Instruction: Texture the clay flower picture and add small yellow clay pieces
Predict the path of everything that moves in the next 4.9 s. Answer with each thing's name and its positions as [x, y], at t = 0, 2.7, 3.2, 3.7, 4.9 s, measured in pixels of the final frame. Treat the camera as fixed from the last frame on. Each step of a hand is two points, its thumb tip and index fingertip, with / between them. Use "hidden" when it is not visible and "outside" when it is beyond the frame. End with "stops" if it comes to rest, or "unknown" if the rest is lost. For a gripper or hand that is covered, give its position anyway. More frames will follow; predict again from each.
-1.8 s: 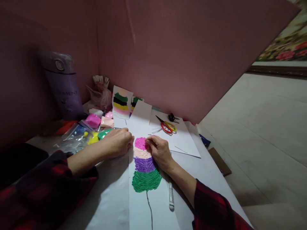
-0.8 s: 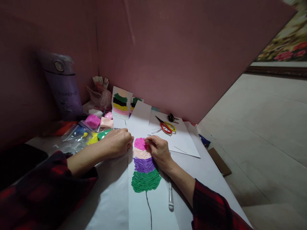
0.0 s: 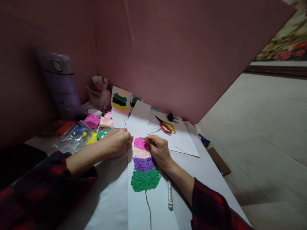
right hand: [148, 140]/[143, 142] [152, 163]/[149, 169] [152, 165]/[150, 173] [154, 166]/[153, 176] [153, 166]/[152, 176]

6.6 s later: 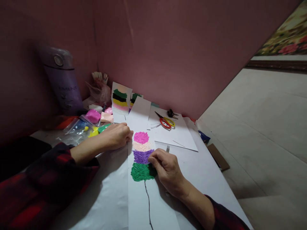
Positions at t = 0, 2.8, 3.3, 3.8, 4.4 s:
thin wooden toothpick: hidden [169, 157] [166, 156] [165, 159] [162, 164]
right hand: [151, 156]/[150, 165] [176, 145]/[173, 155] [169, 144]/[168, 154] [167, 148]/[168, 159] [161, 156]/[162, 167]

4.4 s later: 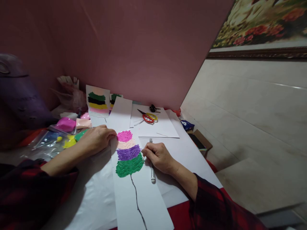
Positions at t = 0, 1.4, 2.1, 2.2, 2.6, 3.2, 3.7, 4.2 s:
right hand: [143, 150]/[145, 159] [144, 148]/[148, 157] [145, 147]/[148, 156] [145, 146]/[148, 156] [144, 148]/[148, 158] [145, 146]/[150, 157] stops

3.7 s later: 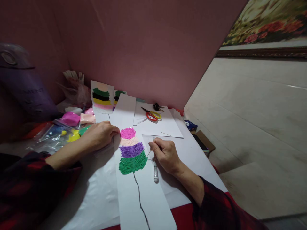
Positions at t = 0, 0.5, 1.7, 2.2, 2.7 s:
right hand: [151, 142]/[154, 153] [150, 143]/[153, 154] [143, 155]/[150, 165] stops

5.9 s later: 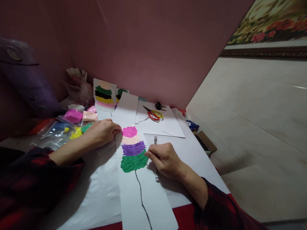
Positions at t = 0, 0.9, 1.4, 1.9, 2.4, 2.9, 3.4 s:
thin wooden toothpick: [148, 160] [149, 158] [148, 159] [149, 157] [150, 154] stops
right hand: [147, 152]/[152, 161] [148, 150]/[154, 160] [147, 150]/[151, 160] [149, 148]/[155, 158] [152, 143]/[155, 154] [150, 144]/[150, 151] [149, 146]/[148, 151]

